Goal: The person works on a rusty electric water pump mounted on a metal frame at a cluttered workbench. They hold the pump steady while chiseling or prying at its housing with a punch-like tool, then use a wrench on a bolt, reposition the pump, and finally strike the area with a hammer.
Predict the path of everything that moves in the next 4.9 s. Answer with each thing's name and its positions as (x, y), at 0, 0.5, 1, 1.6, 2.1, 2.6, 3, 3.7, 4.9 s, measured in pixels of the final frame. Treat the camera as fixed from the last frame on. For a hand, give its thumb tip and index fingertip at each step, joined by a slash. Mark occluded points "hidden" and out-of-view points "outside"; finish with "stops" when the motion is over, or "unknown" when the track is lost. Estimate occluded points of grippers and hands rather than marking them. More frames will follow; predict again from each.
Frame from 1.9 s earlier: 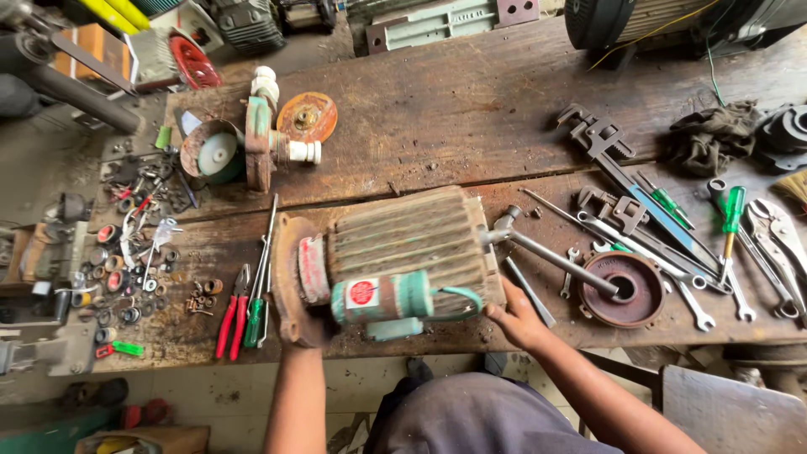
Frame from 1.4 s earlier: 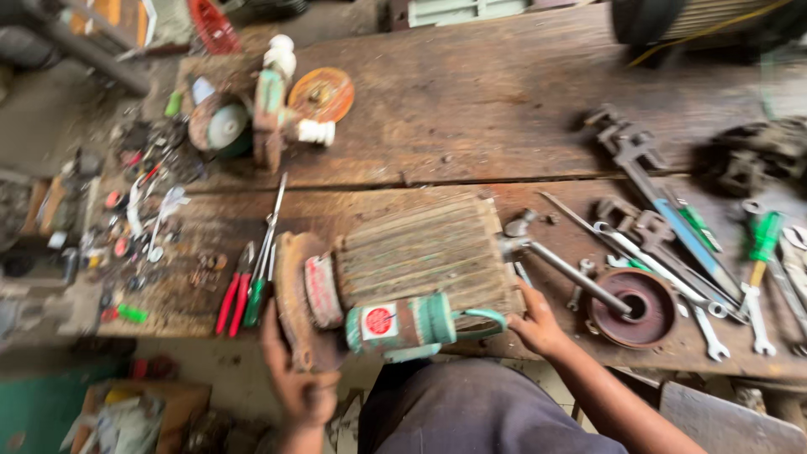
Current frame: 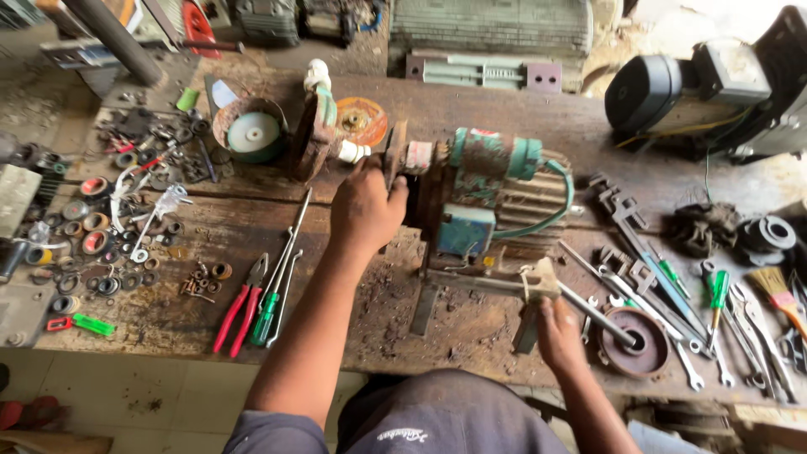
rusty electric pump on metal frame: (479, 212) (466, 209) (468, 198) (487, 190) (469, 239) (464, 230) (441, 237) (442, 243) (458, 262)
metal-handled hammer: (584, 306) (584, 306) (584, 306) (584, 306) (584, 306) (584, 306) (560, 300) (560, 284) (575, 305)
left hand: (401, 179)/(383, 174) (391, 165)/(370, 148) (392, 171)/(378, 153) (421, 162)/(411, 163) (405, 205)/(392, 208) (420, 172)/(406, 179) (396, 179)/(368, 197) (401, 192)/(379, 187) (376, 265)/(383, 259)
right hand: (544, 292)/(539, 283) (461, 174)/(493, 132) (440, 158)/(488, 136) (460, 154)/(495, 142) (430, 199)/(449, 179) (545, 265)/(557, 232) (529, 327)/(538, 288) (552, 305)/(545, 271) (512, 390)/(529, 365)

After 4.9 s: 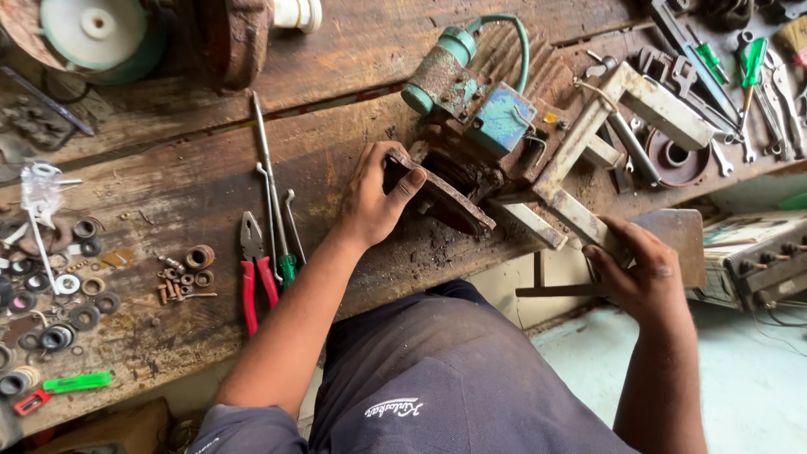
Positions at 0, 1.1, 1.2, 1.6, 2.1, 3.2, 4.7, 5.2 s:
steel chisel: (615, 164) (609, 153) (600, 144) (594, 149) (689, 265) (568, 239) (559, 246) (568, 257)
left hand: (418, 176)/(404, 156) (404, 292)/(376, 280) (424, 299)/(396, 285) (434, 316)/(407, 302) (416, 169)/(401, 163) (427, 125)/(400, 158) stops
right hand: (594, 251)/(606, 220) (617, 183)/(634, 167) (613, 163)/(625, 152) (597, 166)/(610, 161) (682, 270)/(673, 257) (562, 240)/(584, 226) (565, 256)/(560, 232) (580, 261)/(596, 252)

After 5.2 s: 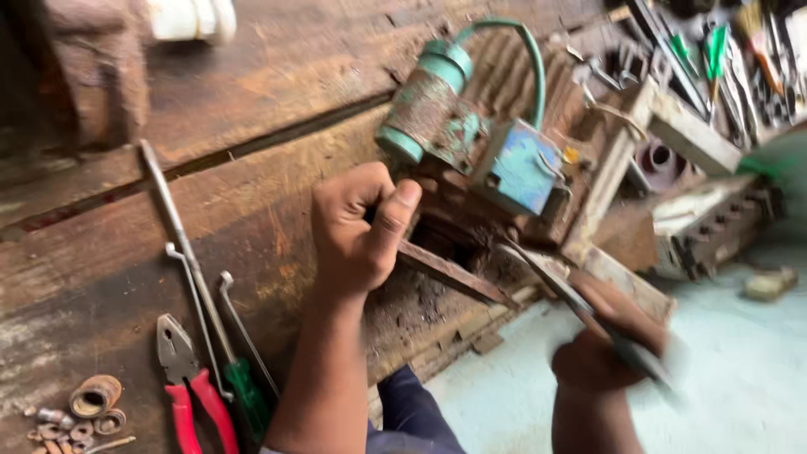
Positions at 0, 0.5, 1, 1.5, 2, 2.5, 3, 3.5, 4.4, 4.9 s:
steel chisel: (590, 318) (585, 301) (630, 346) (603, 315) (546, 294) (511, 284) (510, 287) (524, 303) (546, 320) (497, 276)
left hand: (411, 189)/(374, 226) (408, 184)/(375, 223) (412, 185)/(378, 221) (393, 179)/(363, 220) (361, 168)/(356, 207) (496, 255)/(450, 274) (497, 253)/(459, 267) stops
right hand: (609, 327)/(616, 303) (597, 318)/(579, 281) (568, 294)/(593, 278) (599, 329)/(628, 314) (553, 329)/(604, 291) (531, 286)/(487, 262) (525, 291)/(534, 257) (541, 297)/(539, 266) (562, 358)/(553, 331) (497, 295)/(506, 277)

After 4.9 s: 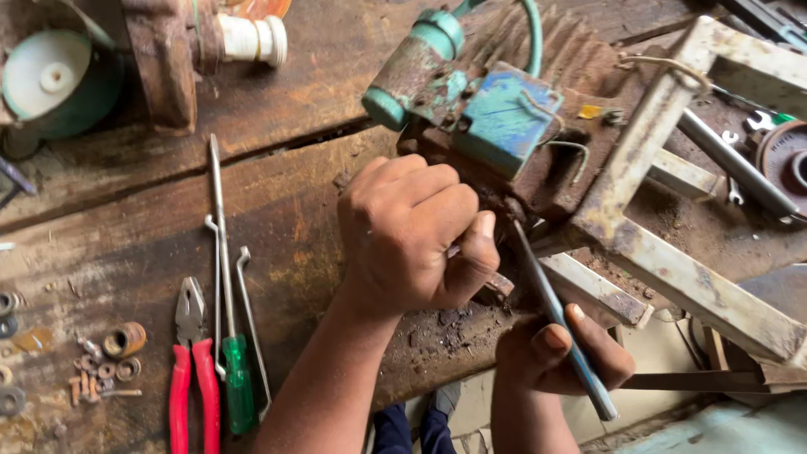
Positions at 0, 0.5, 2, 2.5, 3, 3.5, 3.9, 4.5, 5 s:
rusty electric pump on metal frame: (530, 141) (534, 135) (520, 139) (518, 138) (519, 141) (509, 146) (504, 143) (497, 142) (500, 137)
steel chisel: (562, 318) (608, 366) (608, 338) (610, 359) (605, 350) (689, 315) (713, 339) (701, 319) (622, 275)
left hand: (490, 211)/(443, 232) (492, 216)/(446, 233) (489, 210)/(449, 230) (481, 215)/(442, 233) (473, 214)/(443, 231) (475, 224)/(446, 233) (482, 217)/(452, 230) (486, 218)/(458, 226) (480, 223)/(459, 227)
right hand: (557, 338)/(581, 325) (646, 359)/(604, 320) (590, 345)/(592, 307) (602, 340)/(605, 313) (603, 367)/(602, 313) (624, 297)/(682, 284) (605, 262)/(625, 257) (591, 257)/(632, 250) (594, 264)/(607, 248)

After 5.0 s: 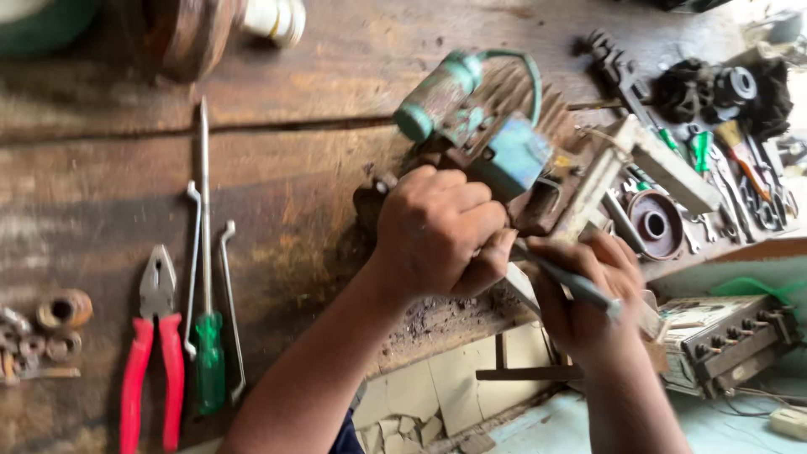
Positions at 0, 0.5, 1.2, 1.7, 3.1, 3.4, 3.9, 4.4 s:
rusty electric pump on metal frame: (527, 174) (529, 163) (528, 146) (518, 157) (517, 145) stops
steel chisel: (570, 280) (698, 333) (572, 380) (560, 352) (600, 427) (576, 370) (609, 390) (573, 359)
left hand: (501, 233)/(482, 233) (497, 246)/(468, 245) (472, 223)/(461, 230) (420, 187)/(416, 217) (436, 181)/(407, 218) (437, 182)/(400, 219) (439, 182)/(408, 222) (441, 181)/(407, 214)
right hand: (551, 271)/(562, 261) (727, 357)/(725, 325) (644, 423)/(608, 397) (588, 356)/(592, 338) (630, 445)/(609, 426) (596, 387)/(592, 368) (616, 373)/(608, 355) (596, 367)/(613, 376)

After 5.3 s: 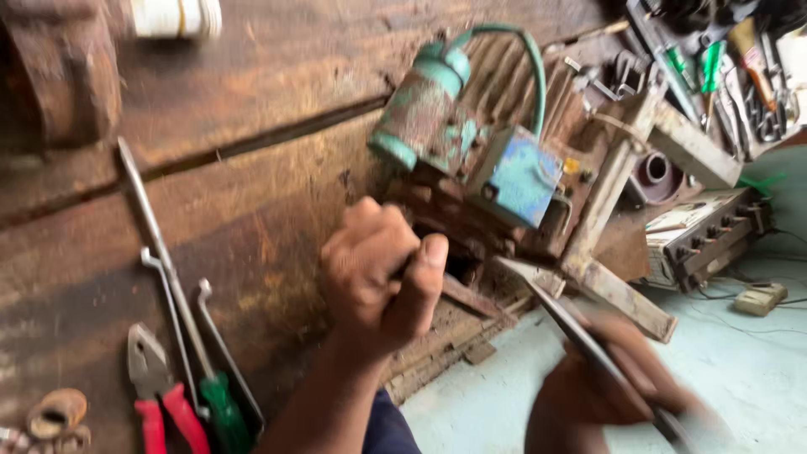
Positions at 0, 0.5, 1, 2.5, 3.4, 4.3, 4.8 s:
rusty electric pump on metal frame: (527, 189) (528, 198) (534, 204) (503, 247) (511, 266) (507, 276) (505, 279)
steel chisel: (599, 359) (560, 335) (542, 309) (545, 245) (518, 277) (531, 278) (510, 252)
left hand: (435, 240)/(402, 274) (428, 233)/(390, 274) (426, 224)/(391, 245) (507, 241)/(475, 226) (525, 270)/(499, 240) (531, 284)/(493, 253) (536, 287)/(495, 261)
right hand: (575, 336)/(583, 314) (572, 359)/(582, 331) (529, 313)/(545, 295) (508, 244)/(527, 244) (511, 278)/(524, 274) (510, 281)/(516, 271) (496, 256)/(501, 242)

